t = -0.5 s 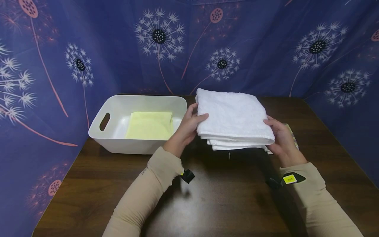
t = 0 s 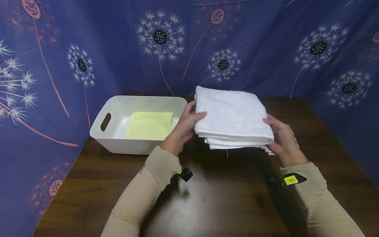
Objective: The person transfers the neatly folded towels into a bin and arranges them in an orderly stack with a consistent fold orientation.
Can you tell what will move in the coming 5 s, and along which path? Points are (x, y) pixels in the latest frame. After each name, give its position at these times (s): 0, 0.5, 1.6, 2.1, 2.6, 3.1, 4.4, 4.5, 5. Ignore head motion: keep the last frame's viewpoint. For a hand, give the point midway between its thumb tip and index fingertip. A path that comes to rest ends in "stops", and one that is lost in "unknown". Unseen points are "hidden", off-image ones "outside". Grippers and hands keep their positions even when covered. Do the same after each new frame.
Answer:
white folded towel: (233, 118) (228, 115) (216, 111) (211, 109) (204, 107) (197, 106) (179, 104) (177, 104) (170, 104)
left hand: (207, 106) (202, 103) (191, 99) (187, 97) (179, 95) (173, 94) (156, 92) (154, 92) (147, 92)

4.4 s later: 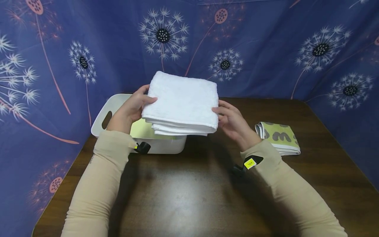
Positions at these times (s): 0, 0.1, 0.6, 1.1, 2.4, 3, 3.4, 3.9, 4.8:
white folded towel: (181, 103) (180, 103) (172, 103) (164, 104) (148, 108) (148, 112) (149, 114) (147, 124) (147, 124)
left hand: (158, 91) (157, 91) (149, 91) (143, 92) (129, 98) (128, 108) (128, 115) (127, 115) (142, 105)
right hand: (217, 104) (216, 104) (208, 103) (200, 104) (184, 109) (181, 116) (179, 117) (176, 116) (188, 107)

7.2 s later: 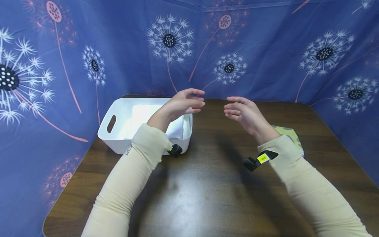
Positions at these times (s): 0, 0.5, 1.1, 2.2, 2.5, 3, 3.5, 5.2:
left hand: (208, 98) (217, 101) (230, 107) (250, 116) (253, 117) (259, 122) (262, 125) (271, 141)
right hand: (233, 100) (245, 100) (258, 100) (292, 104) (299, 108) (309, 113) (314, 118) (307, 139)

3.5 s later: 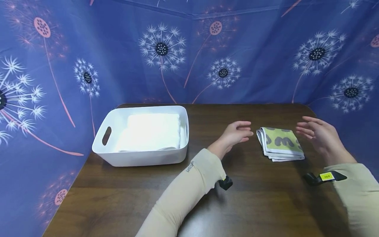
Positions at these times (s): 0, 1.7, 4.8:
green and gray patterned towel: (281, 144) (280, 143) (281, 132)
left hand: (258, 129) (268, 144) (267, 127)
right hand: (310, 119) (305, 140) (309, 129)

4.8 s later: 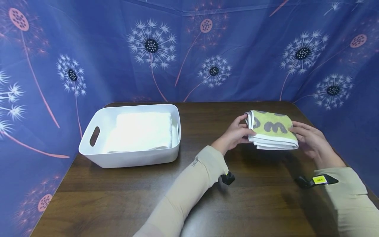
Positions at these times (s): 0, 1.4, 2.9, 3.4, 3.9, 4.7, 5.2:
green and gray patterned towel: (272, 130) (269, 120) (250, 107) (242, 106) (233, 104) (217, 103) (203, 102)
left hand: (257, 125) (252, 113) (232, 99) (224, 98) (215, 96) (199, 95) (186, 95)
right hand: (296, 126) (295, 116) (276, 103) (267, 101) (258, 98) (240, 96) (227, 95)

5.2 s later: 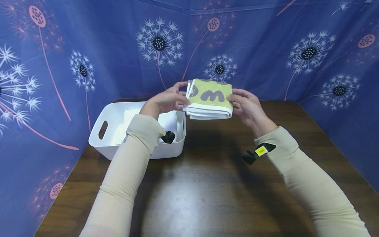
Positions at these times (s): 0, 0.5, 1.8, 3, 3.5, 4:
green and gray patterned towel: (209, 99) (195, 97) (161, 100) (147, 103) (146, 107) (147, 111)
left hand: (192, 92) (179, 90) (145, 93) (129, 97) (130, 102) (131, 107)
right hand: (232, 93) (219, 91) (185, 94) (171, 98) (170, 102) (170, 106)

